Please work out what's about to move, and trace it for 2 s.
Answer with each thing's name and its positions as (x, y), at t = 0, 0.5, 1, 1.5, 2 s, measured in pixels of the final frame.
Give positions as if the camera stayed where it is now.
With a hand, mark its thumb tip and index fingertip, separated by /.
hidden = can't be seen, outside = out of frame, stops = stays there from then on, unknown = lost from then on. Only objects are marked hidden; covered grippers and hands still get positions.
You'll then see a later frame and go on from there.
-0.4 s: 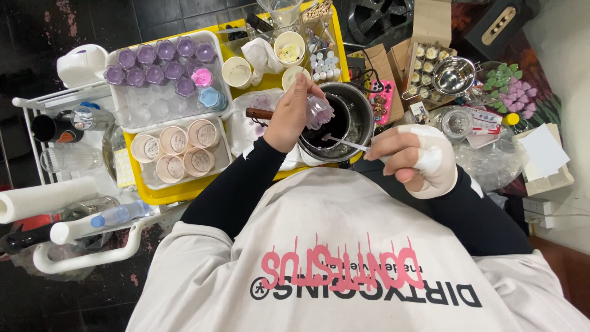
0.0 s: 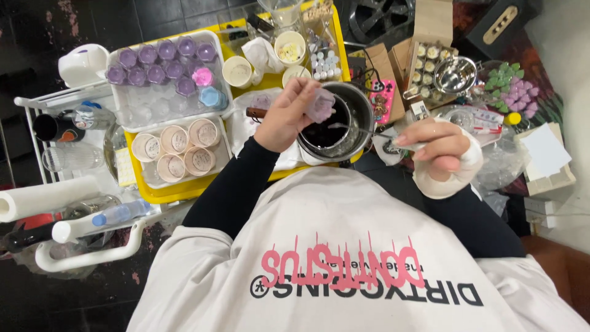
thin clear plastic spoon: (360, 130) (337, 140) (339, 143) (342, 126) (340, 124)
left hand: (310, 90)/(316, 91) (298, 86)/(324, 92) (296, 85)/(323, 89) (293, 76)/(314, 89) (309, 82)/(318, 84)
right hand: (450, 169)/(422, 153) (356, 200)/(361, 174) (361, 210)/(366, 180) (359, 177)/(363, 159) (358, 165)/(357, 149)

